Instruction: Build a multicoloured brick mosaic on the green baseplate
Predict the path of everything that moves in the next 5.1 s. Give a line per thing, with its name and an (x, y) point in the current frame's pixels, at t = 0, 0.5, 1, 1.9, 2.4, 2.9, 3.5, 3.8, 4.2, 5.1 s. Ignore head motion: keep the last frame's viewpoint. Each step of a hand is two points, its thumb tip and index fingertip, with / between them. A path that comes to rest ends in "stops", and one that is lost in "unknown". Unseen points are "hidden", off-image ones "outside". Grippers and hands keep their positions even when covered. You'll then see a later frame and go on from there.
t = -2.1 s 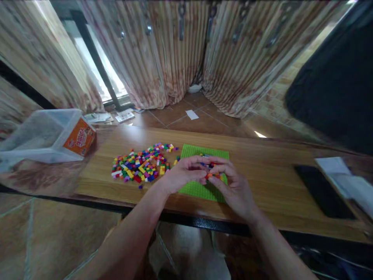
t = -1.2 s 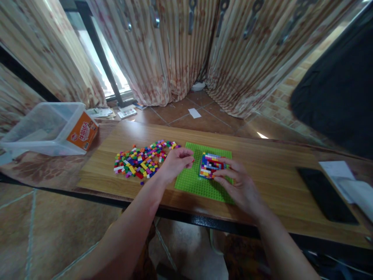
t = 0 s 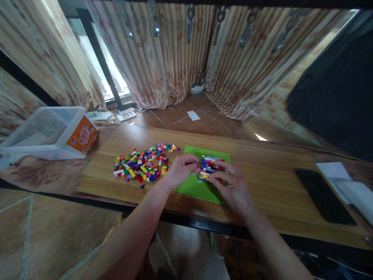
small purple brick: hidden (211, 168) (214, 171) hidden hidden (205, 164) (213, 169) (215, 171) hidden hidden
left hand: (199, 167)/(200, 164) (213, 171)/(211, 161) (216, 171)/(212, 166) (201, 159)/(202, 158) (200, 160)/(201, 159) (205, 166)/(208, 163) (210, 171)/(219, 164) (211, 173)/(221, 163) (206, 165)/(209, 157) (206, 169)/(204, 167)
right hand: (209, 179)/(207, 179) (214, 173)/(212, 167) (221, 172)/(220, 171) (223, 173)/(223, 175) (220, 174)/(222, 175) (230, 170)/(230, 171) (217, 174)/(211, 170) (215, 174)/(212, 172) (231, 172)/(230, 172) (223, 174)/(226, 177)

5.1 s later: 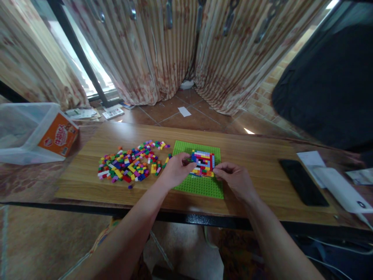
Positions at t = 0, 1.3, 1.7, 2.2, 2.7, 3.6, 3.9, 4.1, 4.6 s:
small yellow brick: hidden hidden hidden (200, 163) (198, 161) (186, 158) hidden hidden hidden
left hand: (196, 164)/(194, 162) (170, 162)/(169, 160) (173, 158)/(175, 152) (204, 166)/(209, 162) (208, 165)/(205, 162) (195, 162)/(193, 159) (195, 165)/(195, 164) stops
right hand: (213, 169)/(215, 171) (223, 161)/(221, 164) (226, 157)/(223, 160) (202, 165)/(200, 165) (207, 162)/(203, 161) (212, 170)/(209, 172) stops

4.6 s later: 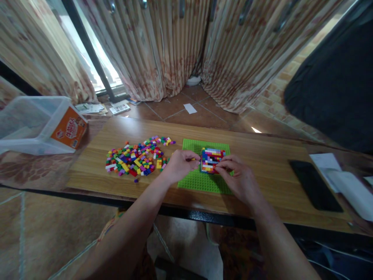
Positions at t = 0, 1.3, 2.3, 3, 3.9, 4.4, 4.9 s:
left hand: (200, 164)/(201, 163) (201, 166)/(204, 165) (209, 164)/(208, 161) (199, 155)/(198, 154) (200, 159)/(201, 162) (206, 155)/(208, 159) (213, 165)/(215, 164)
right hand: (216, 167)/(215, 170) (216, 164)/(216, 167) (208, 167)/(204, 164) (216, 172)/(215, 172) (213, 170)/(212, 173) (217, 165)/(212, 164) (209, 168)/(205, 166)

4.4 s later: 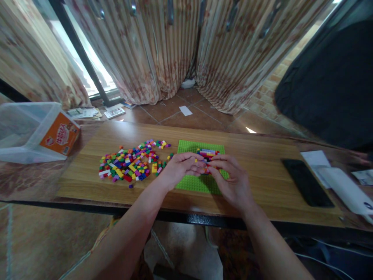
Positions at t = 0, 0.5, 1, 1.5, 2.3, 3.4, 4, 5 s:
small pink brick: hidden hidden hidden (165, 174) (165, 174) (178, 160) (199, 163) (197, 163)
left hand: (201, 158)/(203, 161) (208, 167)/(211, 166) (208, 168)/(210, 167) (167, 158)/(163, 162) (164, 174)/(158, 176) (180, 163)/(176, 165) (197, 167)/(199, 168) (197, 163)/(197, 166)
right hand: (212, 167)/(208, 167) (204, 170)/(201, 168) (205, 173)/(203, 171) (216, 166)/(216, 166) (210, 167)/(212, 167) (211, 166)/(213, 164) (212, 163)/(211, 160) (216, 168)/(212, 169)

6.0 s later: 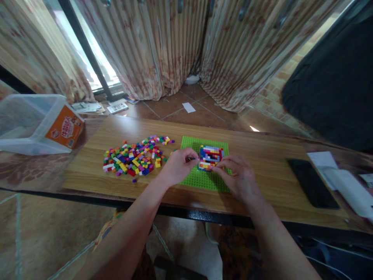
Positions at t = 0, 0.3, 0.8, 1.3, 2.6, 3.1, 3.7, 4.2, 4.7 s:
small pink brick: (199, 161) (202, 160) (199, 174) hidden (212, 162) hidden hidden hidden hidden
right hand: (212, 167)/(215, 170) (213, 168)/(213, 172) (212, 167)/(214, 172) (198, 176)/(196, 179) (214, 164)/(210, 158) (217, 163)/(216, 162) (214, 162)/(213, 164) stops

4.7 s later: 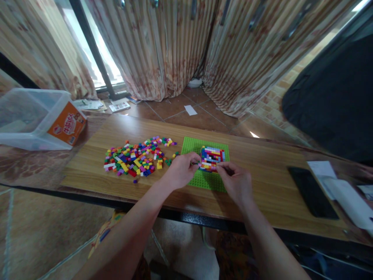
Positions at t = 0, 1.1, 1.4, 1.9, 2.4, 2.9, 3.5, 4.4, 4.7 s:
left hand: (197, 166)/(202, 164) (207, 169)/(213, 161) (209, 172)/(213, 163) (201, 163)/(205, 162) (200, 165)/(204, 165) (198, 165)/(204, 165) (198, 165)/(204, 165) (202, 166)/(206, 163) (207, 169)/(212, 164)
right hand: (217, 166)/(214, 168) (209, 169)/(206, 168) (211, 171)/(209, 171) (224, 167)/(220, 168) (219, 166)/(216, 167) (219, 166)/(218, 169) (219, 164)/(220, 167) (224, 161)/(222, 164) (212, 170)/(207, 165)

